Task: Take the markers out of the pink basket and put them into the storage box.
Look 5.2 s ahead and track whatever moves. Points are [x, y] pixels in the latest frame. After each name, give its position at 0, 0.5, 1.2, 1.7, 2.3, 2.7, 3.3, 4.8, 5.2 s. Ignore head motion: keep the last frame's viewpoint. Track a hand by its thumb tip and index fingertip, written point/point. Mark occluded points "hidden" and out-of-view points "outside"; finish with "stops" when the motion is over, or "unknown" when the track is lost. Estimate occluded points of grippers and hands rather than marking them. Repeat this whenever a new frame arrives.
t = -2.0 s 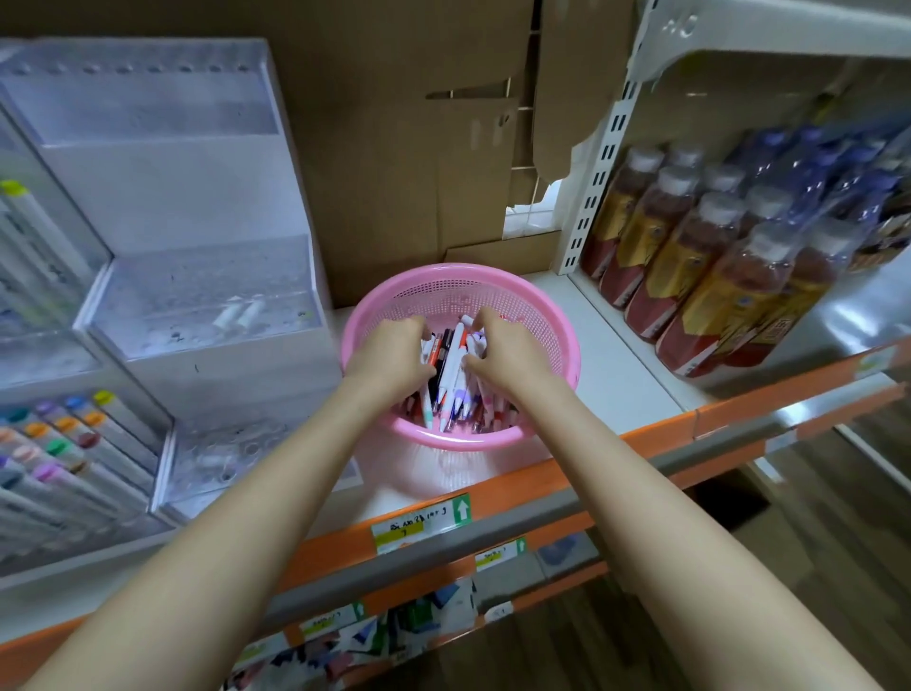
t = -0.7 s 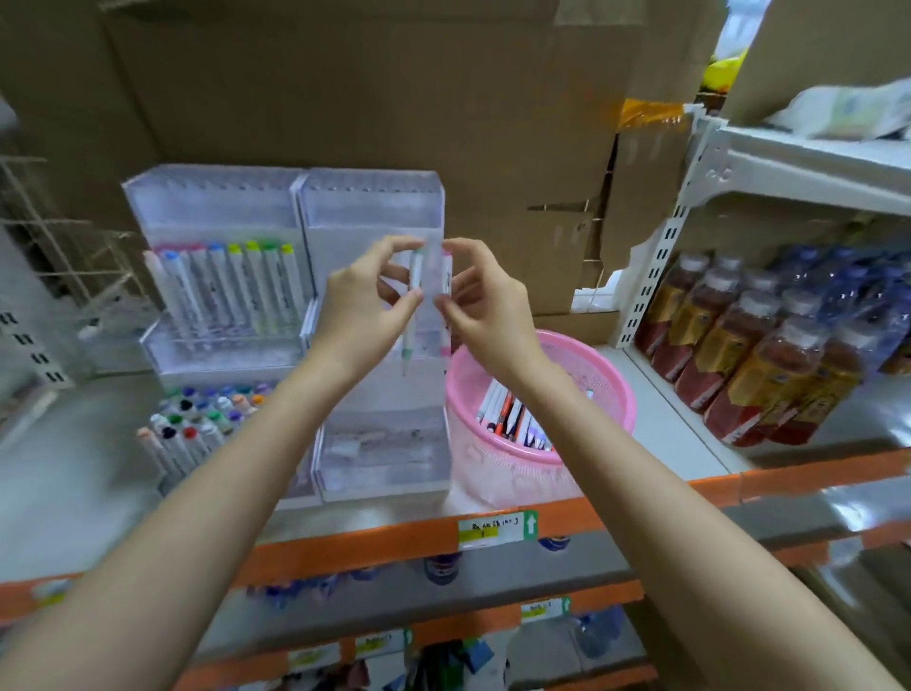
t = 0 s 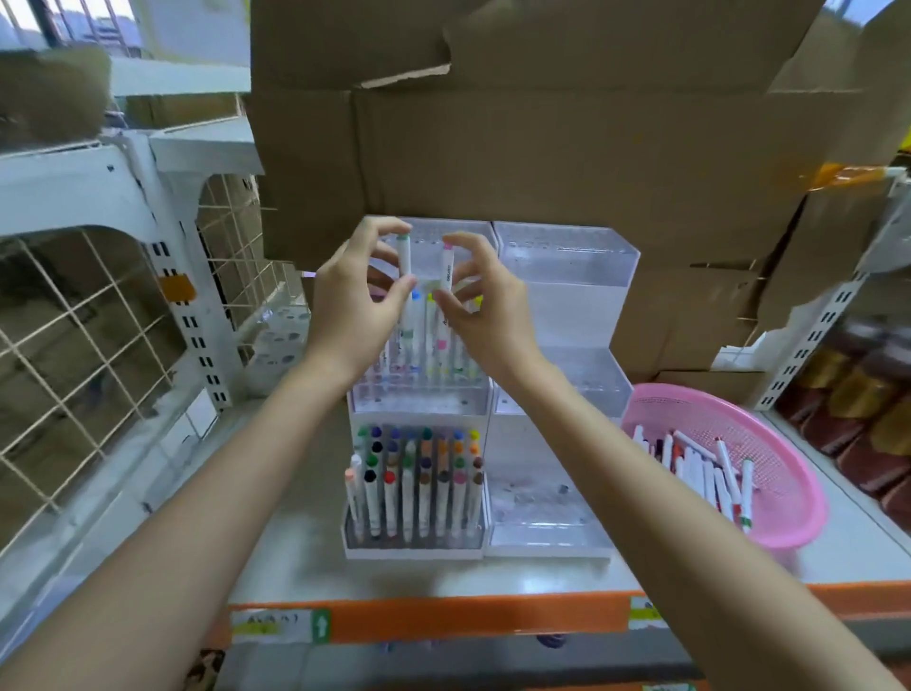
white marker with mint green ends: [406, 285] [396, 296] [395, 316] [398, 337] [395, 344] [395, 342] [395, 342] hidden hidden
white marker with pink ends: [446, 296] [425, 293] [419, 302] [416, 309] [414, 326] [415, 337] [414, 342] hidden hidden
left hand: [417, 273]/[408, 228] [410, 283]/[401, 244] [402, 305]/[395, 266] [403, 334]/[397, 306] [383, 328]/[390, 293] [377, 325]/[388, 290] [378, 324]/[389, 293] [680, 462]/[673, 449] [677, 467]/[680, 472]
right hand: [437, 288]/[444, 243] [417, 281]/[426, 245] [417, 291]/[422, 254] [413, 295]/[417, 257] [410, 315]/[414, 278] [409, 328]/[418, 297] [413, 318]/[414, 305] [721, 473]/[712, 451] [727, 476]/[715, 475]

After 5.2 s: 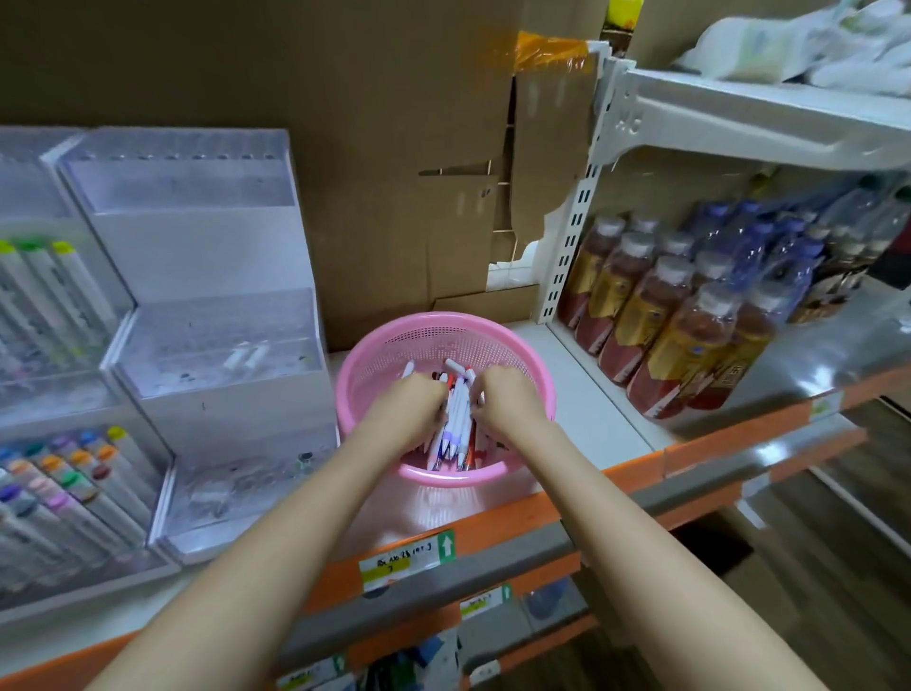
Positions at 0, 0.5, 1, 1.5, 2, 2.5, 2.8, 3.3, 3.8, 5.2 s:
all-white marker: hidden hidden [440, 374] [412, 356] [166, 322] outside outside outside outside outside
white marker with red ends: hidden hidden [470, 379] [438, 365] [247, 317] outside outside outside outside [1, 272]
left hand: [432, 403]/[439, 406] [446, 415]/[450, 373] [448, 390]/[447, 340] [420, 367]/[420, 306] [185, 314]/[143, 238] outside outside outside outside outside
right hand: [486, 400]/[478, 400] [471, 395]/[467, 392] [461, 396]/[457, 347] [431, 366]/[423, 315] [232, 326]/[208, 245] outside outside outside outside outside

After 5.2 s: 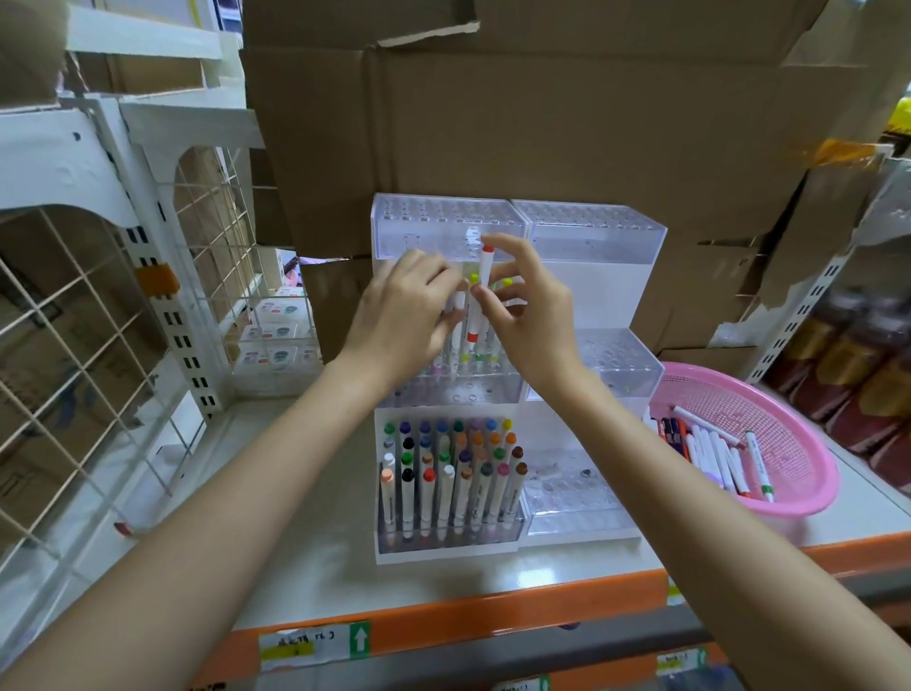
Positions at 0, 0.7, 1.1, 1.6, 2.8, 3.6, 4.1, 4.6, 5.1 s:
white marker with red ends: [480, 296] [472, 326] stops
white marker with coral pink ends: hidden hidden hidden hidden hidden hidden hidden [687, 407] [725, 369]
white marker with brown ends: hidden hidden hidden hidden hidden hidden hidden [714, 405] [749, 386]
left hand: [454, 313]/[452, 290] [434, 309]/[452, 277] [428, 312]/[447, 278] [429, 311]/[447, 279] [718, 437]/[703, 423] [696, 473]/[689, 467] [689, 465]/[686, 466] [695, 421]/[692, 402] [734, 385]/[738, 338]
right hand: [476, 286]/[485, 241] [469, 318]/[472, 283] [470, 315]/[477, 289] [478, 309]/[473, 290] [737, 444]/[732, 402] [725, 440]/[713, 438] [733, 441]/[717, 438] [718, 417]/[709, 399] [744, 397]/[750, 378]

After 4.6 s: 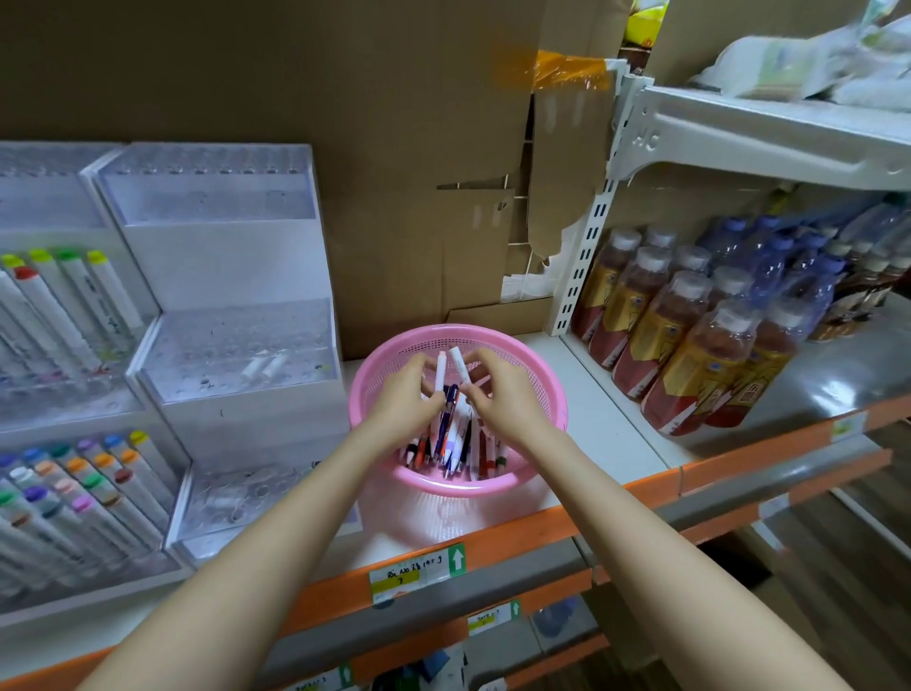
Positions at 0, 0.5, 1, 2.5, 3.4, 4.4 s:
white marker with coral pink ends: [440, 376] [421, 337] [141, 273] [59, 285] [100, 315] [102, 317]
white marker with brown ends: [463, 372] [451, 353] [231, 290] [82, 264] [101, 278] [107, 317]
left hand: [440, 392]/[442, 370] [427, 355]/[423, 302] [141, 276]/[86, 194] [37, 248]/[4, 224] [74, 300]/[39, 273] [29, 305]/[40, 258]
right hand: [464, 384]/[459, 365] [445, 367]/[453, 344] [216, 290]/[233, 262] [66, 254]/[63, 193] [89, 269]/[80, 206] [99, 302]/[97, 274]

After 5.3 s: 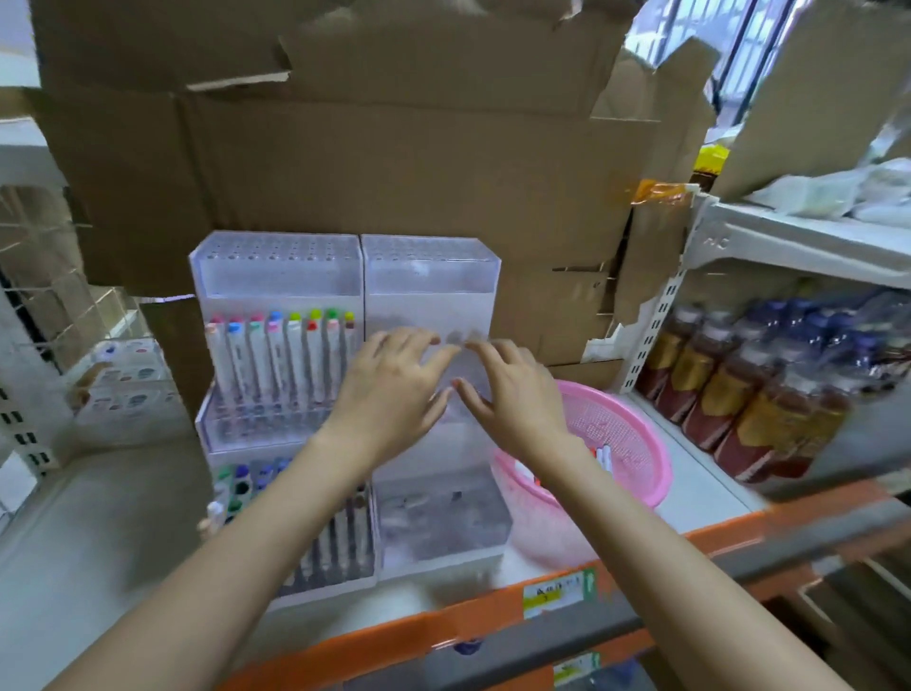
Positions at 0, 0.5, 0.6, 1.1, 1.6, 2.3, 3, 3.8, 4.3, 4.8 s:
white marker with purple ends: hidden hidden hidden hidden hidden [545, 419] [420, 346] [186, 306] [208, 343] [221, 364]
white marker with gray ends: hidden hidden hidden hidden hidden [566, 420] [476, 361] [234, 321] [221, 331] [228, 341]
left hand: [445, 389]/[442, 355] [573, 437]/[563, 423] [561, 444]/[551, 432] [568, 468]/[562, 465] [557, 474]/[559, 455] [551, 432]/[560, 391] [436, 348]/[424, 290] [199, 317]/[184, 255] [212, 346]/[199, 291] [220, 373]/[217, 324]
right hand: [456, 377]/[468, 344] [593, 439]/[595, 412] [592, 446]/[589, 419] [573, 460]/[583, 452] [576, 449]/[578, 454] [563, 422]/[557, 396] [467, 343]/[471, 309] [221, 300]/[228, 263] [207, 309]/[219, 280] [217, 318]/[234, 285]

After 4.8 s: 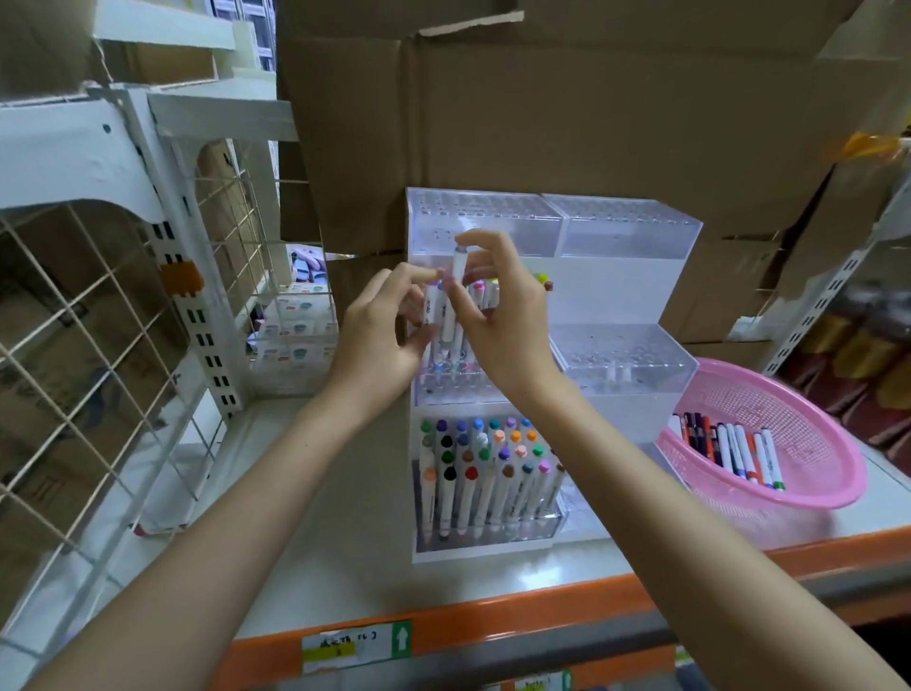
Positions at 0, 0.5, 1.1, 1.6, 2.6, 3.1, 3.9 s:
white marker with gray ends: [454, 296] [448, 301] [442, 320] [441, 331] hidden hidden hidden
left hand: [433, 329]/[439, 279] [432, 321]/[429, 295] [433, 314]/[430, 291] [421, 318]/[433, 283] [767, 387]/[745, 362] [705, 433]/[697, 414] [699, 436]/[710, 437]
right hand: [448, 273]/[463, 241] [441, 285]/[454, 251] [438, 309]/[446, 279] [433, 324]/[442, 293] [732, 382]/[730, 343] [749, 432]/[737, 406] [740, 444]/[716, 424]

